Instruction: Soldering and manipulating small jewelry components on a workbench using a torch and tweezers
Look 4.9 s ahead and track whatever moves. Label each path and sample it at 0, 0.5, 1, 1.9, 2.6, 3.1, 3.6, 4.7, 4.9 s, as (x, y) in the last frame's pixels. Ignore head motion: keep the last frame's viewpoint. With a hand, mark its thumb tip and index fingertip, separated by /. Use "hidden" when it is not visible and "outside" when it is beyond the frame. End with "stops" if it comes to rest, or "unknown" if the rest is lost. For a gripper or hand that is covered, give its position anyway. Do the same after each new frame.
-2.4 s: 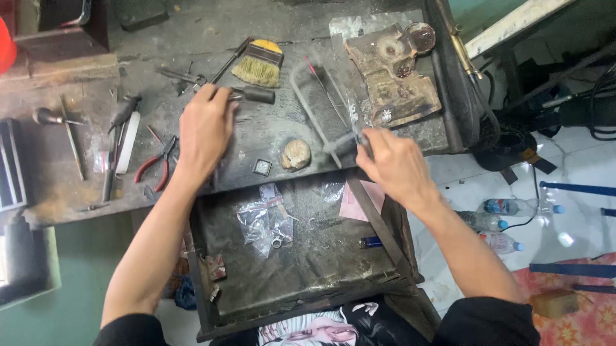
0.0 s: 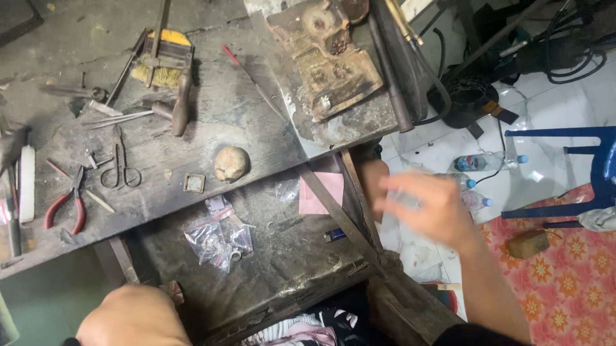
brass gas torch: (398, 17) (401, 16) (458, 66) (345, 128) (364, 105) (352, 105) (332, 107) (369, 96) (387, 105)
right hand: (377, 204)/(378, 190) (405, 42)/(420, 35) (443, 125)/(449, 128) (444, 82)/(441, 82) (414, 185)/(406, 177) (386, 189)/(378, 179) (387, 177)/(387, 177) (398, 180)/(400, 184) (404, 184)/(404, 191)

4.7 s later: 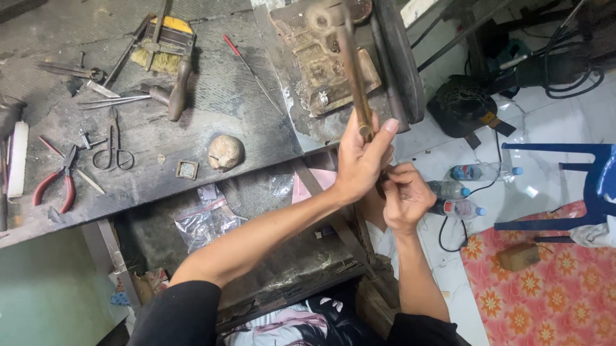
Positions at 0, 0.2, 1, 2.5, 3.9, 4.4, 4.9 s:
brass gas torch: (356, 82) (375, 93) (427, 144) (388, 131) (395, 166) (390, 168) (370, 164)
blue lighter: (324, 232) hidden hidden (382, 269) (388, 103) (354, 147) (326, 182)
left hand: (390, 122)/(380, 132) (400, 147)/(400, 135) (391, 195)/(393, 172) (372, 193)/(374, 175) (385, 216)/(385, 206) (384, 216)/(383, 206) (378, 212)/(374, 202)
right hand: (386, 175)/(388, 180) (392, 179)/(391, 187) (328, 254)/(325, 239) (365, 273)/(364, 256) (377, 95)/(383, 101) (361, 179)/(363, 160) (357, 180)/(344, 175)

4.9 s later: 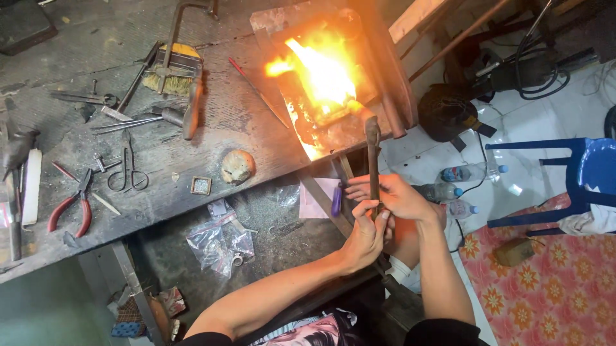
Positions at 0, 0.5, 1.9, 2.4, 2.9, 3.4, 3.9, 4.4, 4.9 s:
red-handled file: (257, 91) (257, 91) (257, 91) (257, 91) (257, 91) (259, 97) (255, 100) (225, 101) (101, 99)
left hand: (385, 216)/(381, 207) (391, 216)/(387, 200) (285, 238)/(301, 239) (283, 232)/(295, 229) (249, 187)/(261, 185) (231, 90)/(236, 95) (239, 82)/(237, 89) (186, 102)/(191, 99) (74, 125)/(76, 122)
right hand: (364, 187)/(350, 183) (379, 212)/(385, 198) (387, 203)/(391, 196) stops

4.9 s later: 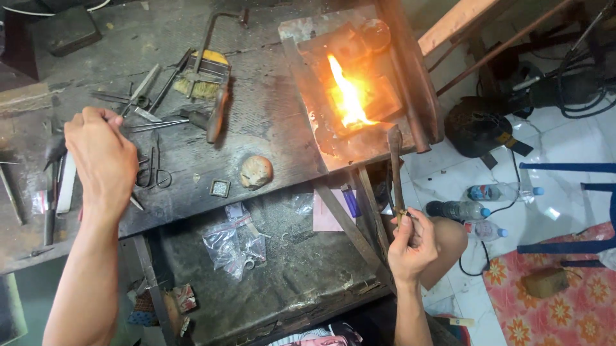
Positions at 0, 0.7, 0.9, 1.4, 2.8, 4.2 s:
brass gas torch: (397, 175) (393, 178) (391, 179) (394, 182) (399, 183) (385, 189)
left hand: (109, 121)/(111, 118) (254, 204)/(264, 197) (291, 234)/(306, 226) (284, 224)/(300, 216) (272, 226)/(295, 216) (264, 226)/(294, 216)
right hand: (409, 218)/(412, 209) (404, 221)/(408, 213) (403, 222)/(406, 215) (403, 223)/(407, 216) (407, 223)/(411, 216) (396, 234)/(397, 229)

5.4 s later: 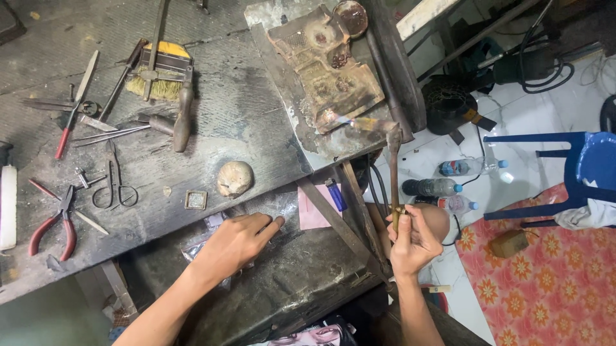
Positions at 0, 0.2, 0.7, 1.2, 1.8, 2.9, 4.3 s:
brass gas torch: (394, 171) (397, 169) (393, 173) (372, 188) (356, 188) (396, 167) (402, 163)
right hand: (406, 215)/(407, 204) (409, 213)/(410, 201) (402, 218)/(404, 206) (387, 229)/(387, 220) (372, 228)/(376, 223) (411, 210)/(415, 198) (419, 206)/(422, 193)

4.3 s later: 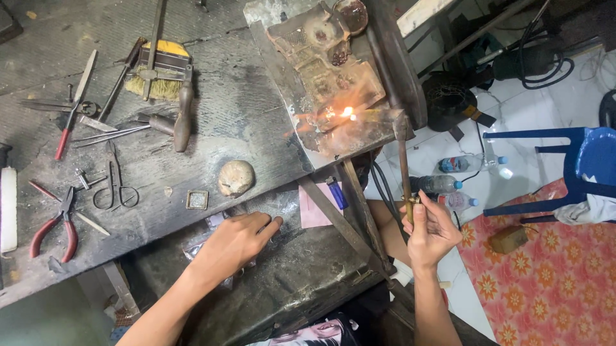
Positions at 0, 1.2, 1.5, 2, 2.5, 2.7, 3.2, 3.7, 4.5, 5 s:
brass gas torch: (403, 161) (401, 163) (401, 163) (401, 164) (401, 162) (401, 163) (400, 162) (385, 174) (353, 184) (349, 185)
right hand: (420, 204)/(423, 191) (417, 205)/(421, 193) (417, 205)/(420, 194) (418, 207)/(422, 195) (417, 205)/(420, 193) (418, 207)/(421, 194) (417, 206)/(419, 197) (399, 217)/(402, 205) (371, 221)/(374, 219) (369, 221)/(370, 218)

